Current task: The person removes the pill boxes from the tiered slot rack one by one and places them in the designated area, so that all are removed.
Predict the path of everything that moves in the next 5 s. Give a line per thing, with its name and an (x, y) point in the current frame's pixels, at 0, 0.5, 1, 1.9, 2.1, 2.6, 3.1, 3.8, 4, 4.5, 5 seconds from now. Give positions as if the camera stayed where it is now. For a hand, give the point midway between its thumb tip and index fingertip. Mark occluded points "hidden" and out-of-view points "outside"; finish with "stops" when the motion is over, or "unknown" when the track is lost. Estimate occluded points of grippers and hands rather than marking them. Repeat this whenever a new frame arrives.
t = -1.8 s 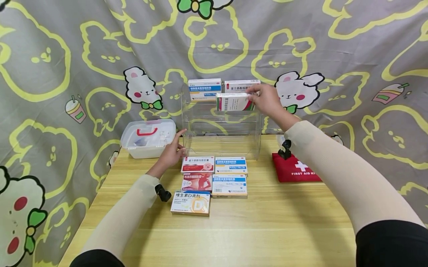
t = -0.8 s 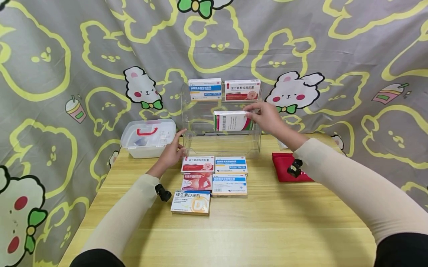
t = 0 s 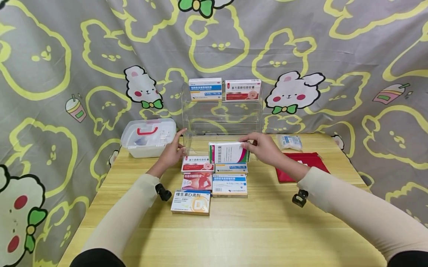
white pill box with green and magenta stripes: (229, 153) (231, 172) (232, 188) (233, 199) (233, 200) (232, 203) (232, 205) (232, 206) stops
right hand: (240, 144) (241, 164) (242, 180) (242, 189) (241, 190) (242, 193) (241, 196) (241, 197) (241, 198) (241, 198) (235, 194)

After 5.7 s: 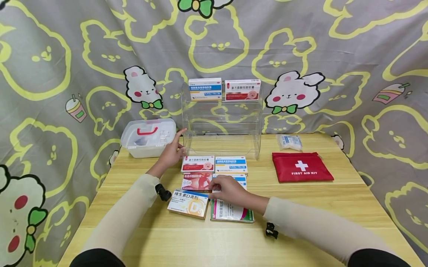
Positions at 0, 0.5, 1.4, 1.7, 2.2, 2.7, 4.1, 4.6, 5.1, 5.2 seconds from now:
right hand: (208, 196) (207, 196) (208, 192) (209, 188) (215, 165) (214, 130) (220, 78) stops

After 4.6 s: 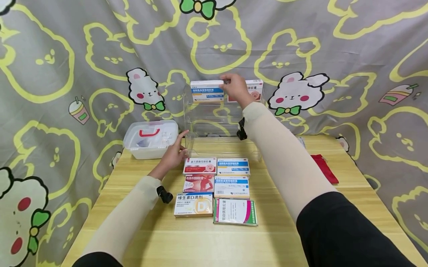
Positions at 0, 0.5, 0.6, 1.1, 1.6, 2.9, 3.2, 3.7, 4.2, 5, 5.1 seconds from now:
blue and white pill box: (207, 91) (208, 90) (209, 90) (209, 85) (206, 76) (211, 133) (210, 153) (206, 180) (201, 203) (195, 220) (195, 223)
right hand: (220, 80) (220, 81) (221, 80) (223, 75) (220, 66) (226, 125) (224, 144) (220, 170) (214, 191) (209, 210) (209, 212)

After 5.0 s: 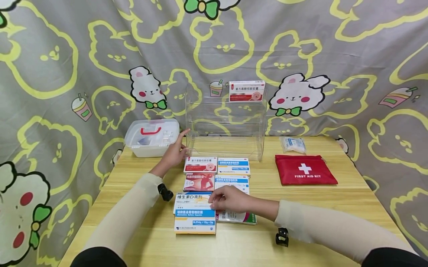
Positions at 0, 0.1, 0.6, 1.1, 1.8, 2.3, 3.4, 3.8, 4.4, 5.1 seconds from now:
blue and white pill box: (195, 218) (195, 221) (195, 226) (193, 228) stops
right hand: (210, 208) (209, 210) (209, 214) (209, 218) (209, 219) (209, 219) (206, 215) (206, 216) (205, 212) (226, 159)

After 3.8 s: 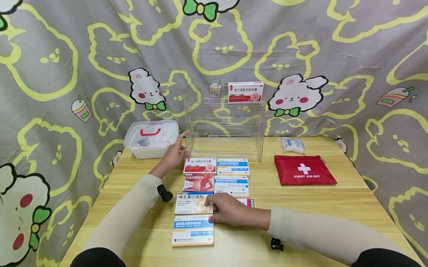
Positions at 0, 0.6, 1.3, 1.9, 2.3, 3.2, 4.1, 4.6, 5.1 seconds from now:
red and white pill box: (245, 93) (245, 93) (245, 93) (245, 93) (245, 93) (244, 93) (243, 91) (243, 84) (242, 81)
right hand: (205, 217) (204, 212) (225, 159) (246, 108) (257, 85) (258, 84) (258, 81) (259, 74) (259, 70)

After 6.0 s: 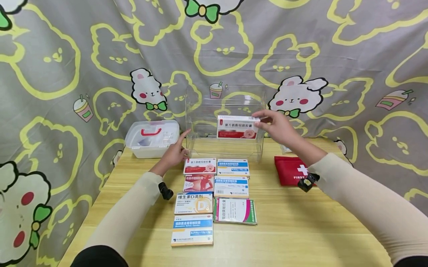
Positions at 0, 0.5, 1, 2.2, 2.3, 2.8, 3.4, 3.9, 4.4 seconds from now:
red and white pill box: (238, 128) (235, 159) (238, 194) (238, 237) stops
right hand: (255, 121) (251, 152) (253, 182) (253, 226) (253, 227) (255, 229) (253, 227) (253, 226) (256, 216)

